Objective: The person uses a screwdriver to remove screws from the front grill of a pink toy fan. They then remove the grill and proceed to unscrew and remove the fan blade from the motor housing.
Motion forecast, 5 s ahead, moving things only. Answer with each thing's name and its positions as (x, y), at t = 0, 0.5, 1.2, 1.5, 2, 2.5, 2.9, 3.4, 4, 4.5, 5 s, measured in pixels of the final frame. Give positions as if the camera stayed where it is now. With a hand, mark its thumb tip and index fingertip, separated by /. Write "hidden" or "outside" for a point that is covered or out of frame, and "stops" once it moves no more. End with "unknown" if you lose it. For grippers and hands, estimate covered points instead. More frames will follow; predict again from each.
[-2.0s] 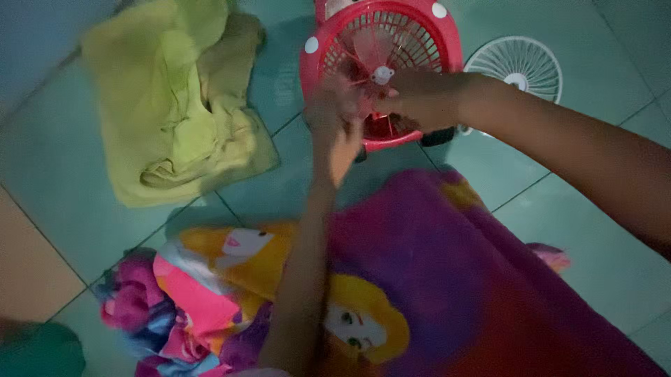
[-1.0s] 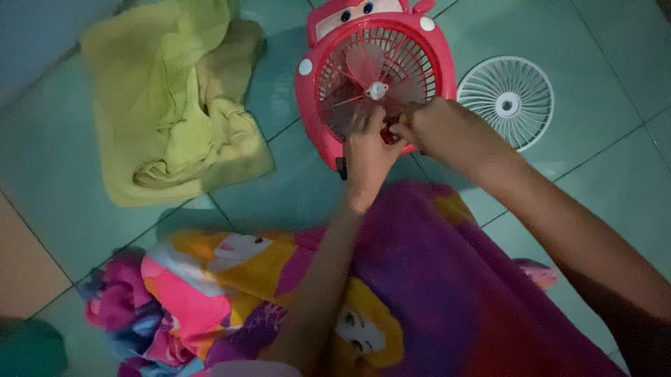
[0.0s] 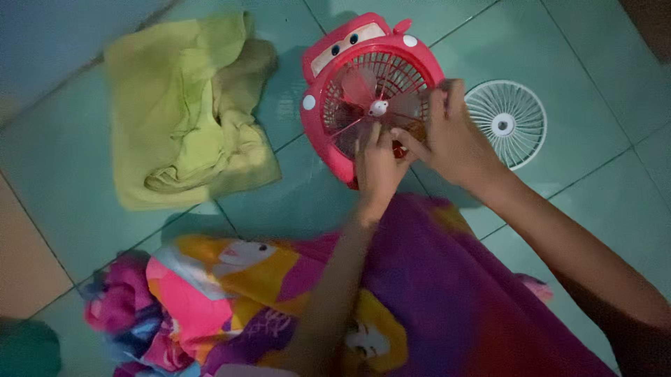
black and orange screwdriver: (403, 147) (407, 136) (409, 152) (400, 152) (394, 148) (388, 145) (387, 146) (389, 147) (390, 148) (381, 138) hidden
left hand: (406, 149)/(389, 131) (417, 151)/(399, 123) (411, 160)/(399, 136) (413, 155)/(391, 123) (396, 175)/(384, 155) (396, 159)/(387, 138) (401, 163)/(391, 123) (387, 162)/(374, 157) (400, 154)/(381, 134) (395, 148)/(385, 132) (409, 153)/(388, 121)
right hand: (396, 138)/(426, 109) (425, 143)/(416, 131) (418, 171)/(389, 145) (412, 156)/(406, 136) (404, 158)/(387, 154) (396, 157)/(397, 117) (391, 154)/(388, 141) (401, 152)/(391, 146) (401, 156)/(397, 136) (406, 148)/(379, 142) (409, 156)/(403, 130)

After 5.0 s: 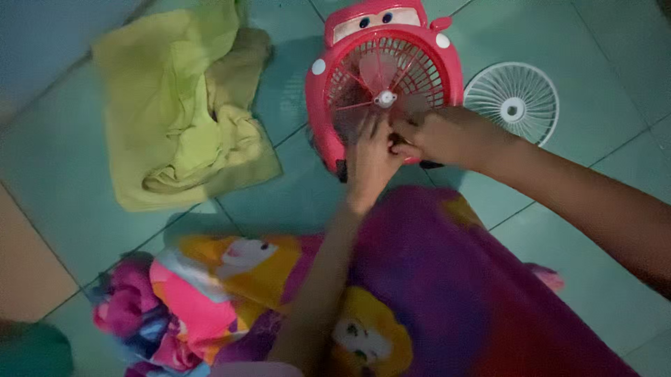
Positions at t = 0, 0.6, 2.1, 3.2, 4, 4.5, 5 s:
pink car-shaped toy fan: (384, 86) (380, 87) (390, 94) (384, 86) (376, 98) (379, 112) (375, 109)
black and orange screwdriver: hidden hidden (477, 149) (441, 141) (500, 147) (461, 153) (456, 144)
left hand: (410, 143)/(388, 109) (336, 118)/(314, 102) (338, 108)/(317, 80) (334, 99)/(315, 76) (321, 121)/(304, 99) (326, 140)/(301, 114) (326, 140)/(297, 115)
right hand: (410, 146)/(404, 119) (418, 134)/(441, 134) (485, 144)/(482, 144) (430, 142)/(447, 135) (490, 148)/(518, 139) (450, 158)/(471, 148) (449, 148)/(470, 138)

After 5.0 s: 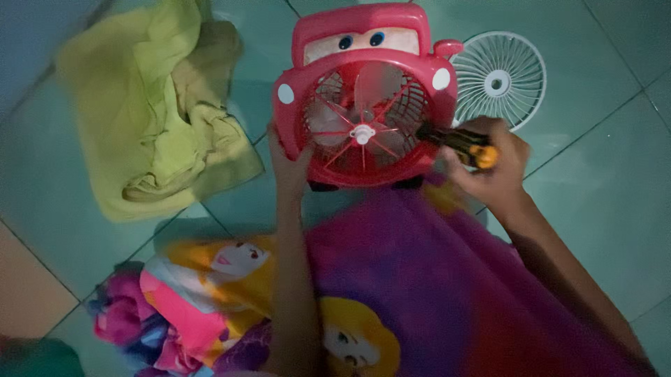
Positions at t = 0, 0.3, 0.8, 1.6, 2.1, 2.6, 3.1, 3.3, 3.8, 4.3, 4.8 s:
pink car-shaped toy fan: (366, 103) (363, 102) (365, 100) (359, 88) (366, 93) (368, 93) (373, 92) (371, 92) (373, 93) stops
black and orange screwdriver: (453, 143) (460, 174) (448, 181) (443, 122) (413, 120) (488, 91) (433, 47) (415, 54) (408, 60) (381, 59) (384, 97)
left hand: (315, 141)/(283, 114) (311, 142)/(279, 114) (310, 144)/(279, 117) (309, 133)/(273, 112) (319, 135)/(284, 106) (322, 122)/(296, 98) (359, 122)/(338, 87) (373, 117)/(355, 88) (373, 115)/(362, 100) (372, 117)/(362, 103) (363, 136)/(362, 102)
right hand: (445, 149)/(468, 137) (451, 179)/(472, 171) (434, 182)/(466, 183) (437, 130)/(457, 115) (411, 135)/(426, 109) (494, 83)/(500, 89) (445, 23)/(450, 35) (414, 42)/(430, 21) (402, 61)/(419, 21) (363, 71)/(411, 55) (377, 111)/(421, 107)

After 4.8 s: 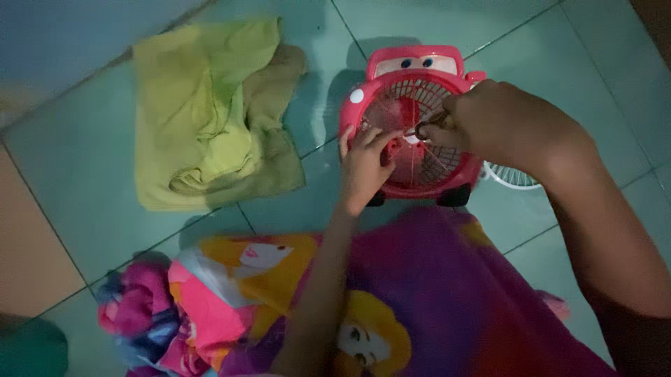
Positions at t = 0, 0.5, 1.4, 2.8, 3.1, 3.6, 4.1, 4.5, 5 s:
black and orange screwdriver: (432, 124) (437, 118) (447, 108) (423, 104) (434, 100) (437, 96) (421, 103) (428, 102) (436, 105)
left hand: (394, 162)/(399, 131) (393, 164)/(396, 136) (362, 146)/(329, 131) (357, 152)/(337, 129) (356, 149)/(322, 132) (357, 152)/(335, 131) (357, 149)/(333, 129) (395, 151)/(386, 124) (396, 145)/(392, 132)
right hand: (427, 134)/(461, 137) (426, 159)/(400, 139) (450, 114)/(452, 90) (427, 112)/(430, 81) (417, 103)/(422, 93) (440, 100)/(437, 87) (419, 112)/(414, 90) (407, 113)/(409, 98) (410, 122)/(417, 108)

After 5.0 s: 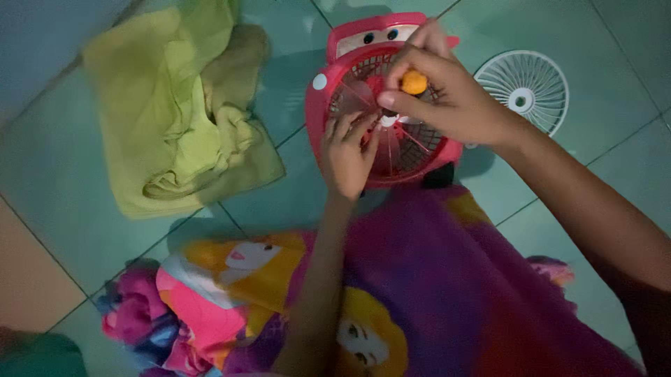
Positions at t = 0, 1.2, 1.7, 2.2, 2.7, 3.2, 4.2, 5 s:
black and orange screwdriver: (409, 87) (395, 94) (402, 96) (400, 96) (402, 92) (402, 100) (392, 115) (382, 99)
left hand: (377, 128)/(372, 115) (383, 128)/(370, 115) (392, 130)/(370, 110) (393, 126)/(376, 111) (394, 126)/(377, 108) (393, 128)/(376, 111) (392, 138)/(379, 121) (426, 108)/(404, 87)
right hand: (381, 109)/(387, 91) (368, 119)/(373, 90) (371, 118)/(381, 95) (376, 114)/(378, 97) (379, 109)/(382, 92) (406, 117)/(391, 92) (395, 132)/(398, 91) (483, 70)/(487, 81)

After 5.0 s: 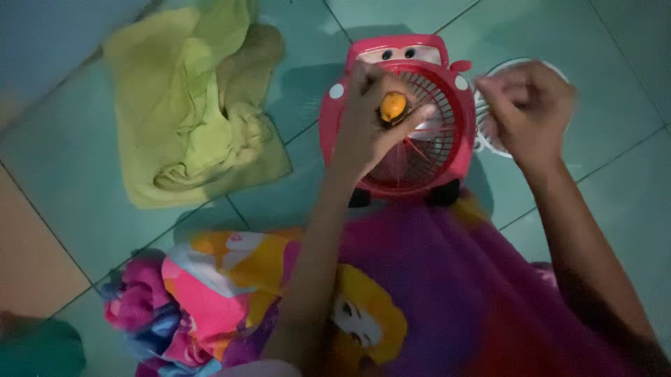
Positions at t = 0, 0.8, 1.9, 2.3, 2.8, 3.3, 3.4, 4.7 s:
black and orange screwdriver: (392, 108) (363, 115) (425, 126) (425, 118) (404, 114) (416, 105) (418, 107) (443, 119)
left hand: (434, 117)/(414, 97) (394, 112)/(368, 94) (444, 148)/(417, 89) (400, 144)/(397, 109) (414, 140)/(395, 113) (400, 134)/(387, 76) (393, 131)/(385, 77) (350, 120)/(331, 106)
right hand: (489, 84)/(493, 94) (464, 137)/(465, 126) (414, 114)/(448, 103) (414, 110)/(401, 105) (393, 112)/(424, 90) (423, 117)/(408, 106) (417, 122)/(412, 107) (440, 146)/(449, 100)

